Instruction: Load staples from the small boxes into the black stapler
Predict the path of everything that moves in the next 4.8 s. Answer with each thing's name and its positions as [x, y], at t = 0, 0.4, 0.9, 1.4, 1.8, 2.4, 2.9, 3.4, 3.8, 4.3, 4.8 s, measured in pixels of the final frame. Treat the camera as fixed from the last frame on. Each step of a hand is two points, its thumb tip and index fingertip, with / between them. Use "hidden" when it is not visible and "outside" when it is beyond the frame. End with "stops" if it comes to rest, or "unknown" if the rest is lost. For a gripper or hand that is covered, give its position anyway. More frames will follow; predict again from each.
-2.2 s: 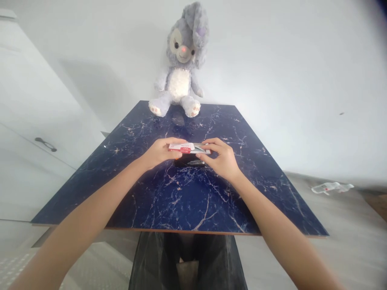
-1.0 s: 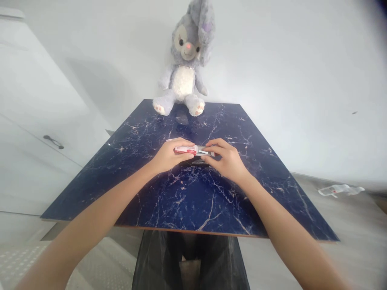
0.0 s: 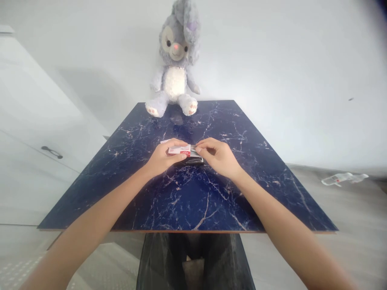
red and white staple box: [183, 151] [183, 151] [183, 146] [182, 148] [180, 155] [186, 173] stops
strip of metal staples: hidden [195, 148] [209, 137] [206, 140] [203, 142] [211, 150] [211, 145] [207, 154] [205, 158] [207, 151] [206, 157]
left hand: [187, 156]/[188, 147] [188, 157]/[189, 147] [185, 153]/[184, 142] [187, 156]/[188, 144] [188, 163]/[189, 149] [175, 157]/[176, 155] stops
right hand: [198, 150]/[195, 153] [201, 148]/[195, 149] [213, 134]/[214, 135] [202, 147]/[195, 145] [206, 142]/[202, 139] [212, 152]/[214, 149] [213, 147]/[211, 145] [213, 155]/[209, 157] [211, 158]/[207, 160] [212, 150]/[206, 152] [213, 157]/[208, 159]

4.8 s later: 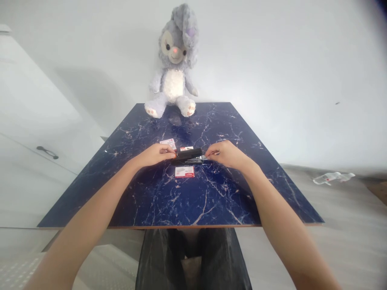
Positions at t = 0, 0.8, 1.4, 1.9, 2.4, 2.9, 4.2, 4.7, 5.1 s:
left hand: [176, 156]/[174, 157] [176, 156]/[174, 157] [176, 155]/[175, 157] [176, 155]/[174, 157] [176, 156]/[175, 157] [176, 165]/[177, 155] stops
right hand: [211, 156]/[206, 158] [210, 156]/[205, 158] [207, 158]/[202, 158] [209, 157]/[206, 159] [209, 158]/[206, 160] [220, 153]/[215, 151] [212, 154]/[209, 155] [204, 155]/[202, 155] [204, 154]/[201, 155]

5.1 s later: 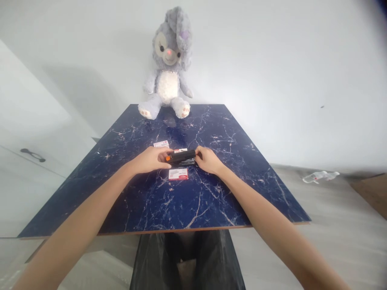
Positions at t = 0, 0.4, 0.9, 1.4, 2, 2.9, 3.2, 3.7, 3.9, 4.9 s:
black stapler: [181, 158] [181, 157] [180, 158] [179, 158] [187, 156] [188, 158] [186, 157] [183, 156] [181, 157] [197, 157]
red and white staple box: [161, 144] [161, 144] [161, 144] [161, 144] [161, 144] [161, 144] [161, 144] [161, 144] [161, 144] [167, 155]
red and white staple box: hidden hidden hidden hidden hidden hidden [167, 156] [165, 166] [171, 168] [178, 170]
left hand: [171, 167]/[174, 155] [170, 167]/[175, 152] [171, 166]/[175, 149] [172, 166]/[176, 151] [178, 158]/[180, 151] [176, 164]/[178, 149] [175, 163]/[175, 147] [166, 174]/[169, 160] [170, 178]/[171, 165] [168, 162]/[170, 151]
right hand: [198, 157]/[195, 157] [198, 156]/[195, 157] [198, 157]/[195, 158] [197, 157]/[194, 157] [201, 152]/[195, 147] [196, 158]/[188, 146] [194, 161]/[187, 147] [193, 160]/[186, 148] [192, 160]/[186, 149] [194, 160]/[190, 154]

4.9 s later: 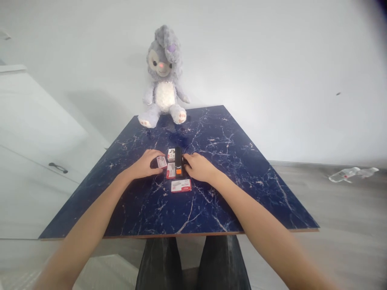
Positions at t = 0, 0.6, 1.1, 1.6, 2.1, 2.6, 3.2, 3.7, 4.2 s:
black stapler: [179, 163] [169, 163] [163, 160] stops
red and white staple box: [181, 185] [181, 185] [181, 185] [181, 185] [178, 189] [175, 192] [168, 168] [173, 158] [169, 164]
red and white staple box: [161, 162] [167, 169] [168, 168] [166, 168] [167, 168] [168, 169] [164, 176] [163, 171] [165, 175]
left hand: [163, 168]/[165, 157] [167, 178]/[162, 171] [170, 179]/[170, 167] [167, 176]/[169, 164] [167, 176]/[170, 169] [171, 179]/[172, 168] [163, 160]/[168, 157] [167, 164]/[170, 151] [171, 173]/[169, 156]
right hand: [187, 165]/[184, 159] [186, 165]/[182, 160] [188, 166]/[186, 164] [182, 165]/[189, 168] [167, 193]/[171, 191] [172, 195]/[171, 193] [172, 173]/[165, 161] [175, 165]/[171, 156] [175, 170]/[160, 163]

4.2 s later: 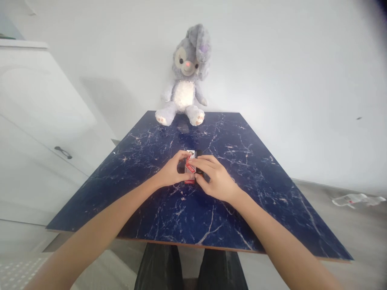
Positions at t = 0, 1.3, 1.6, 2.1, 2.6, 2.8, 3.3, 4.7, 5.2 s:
black stapler: [199, 161] [199, 167] [199, 167] [199, 166] [200, 166] [200, 166] [215, 157] [252, 149] [252, 149]
red and white staple box: [190, 166] [190, 170] [191, 169] [190, 170] [190, 170] [190, 170] [205, 161] [243, 150] [243, 150]
small white box with black picture: [191, 154] [191, 154] [191, 154] [189, 155] [191, 157] [191, 158] [205, 150] [238, 141] [238, 141]
red and white staple box: [189, 178] hidden hidden [189, 180] [189, 180] [190, 180] [206, 169] [241, 156] [241, 156]
red and white staple box: [189, 182] hidden hidden [189, 182] [189, 183] [190, 182] [206, 173] [241, 159] [241, 159]
left hand: [194, 176]/[192, 157] [193, 184]/[197, 157] [192, 183]/[197, 158] [187, 186]/[192, 154] [188, 185]/[194, 157] [188, 185]/[194, 156] [206, 175]/[200, 146] [191, 144]/[194, 137] [192, 148]/[195, 146]
right hand: [201, 174]/[188, 164] [205, 167]/[199, 159] [205, 165]/[200, 156] [202, 164]/[202, 153] [203, 164]/[202, 153] [201, 167]/[202, 153] [213, 155]/[217, 146] [198, 147]/[197, 138] [197, 149]/[195, 147]

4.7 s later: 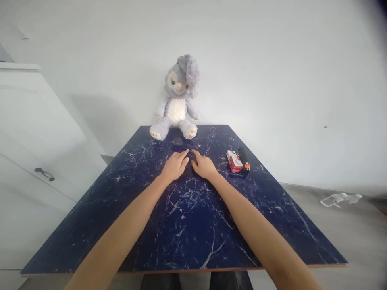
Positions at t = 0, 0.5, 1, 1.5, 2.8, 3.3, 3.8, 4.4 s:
black stapler: [244, 160] [244, 160] [244, 160] [244, 160] [243, 156] [218, 158] [190, 159] [156, 161]
red and white staple box: [236, 162] [236, 162] [236, 162] [236, 162] [236, 161] [213, 162] [146, 161] [145, 160]
small white box with black picture: [231, 154] [231, 154] [231, 154] [231, 154] [232, 154] [207, 156] [149, 152] [149, 152]
red and white staple box: [235, 168] [235, 168] [235, 168] [235, 168] [235, 167] [213, 168] [145, 166] hidden
red and white staple box: [235, 171] [235, 171] [235, 171] [235, 171] [235, 171] [213, 172] [145, 169] hidden
left hand: [188, 159]/[190, 152] [189, 163]/[191, 161] [189, 163]/[190, 160] [188, 164]/[191, 161] [166, 167]/[169, 163] [156, 165]/[158, 160] [137, 159]/[141, 159] [148, 168]/[144, 155]
right hand: [194, 161]/[192, 153] [194, 163]/[191, 161] [194, 163]/[192, 162] [194, 163]/[192, 158] [241, 151]/[243, 146] [218, 156]/[217, 160] unknown

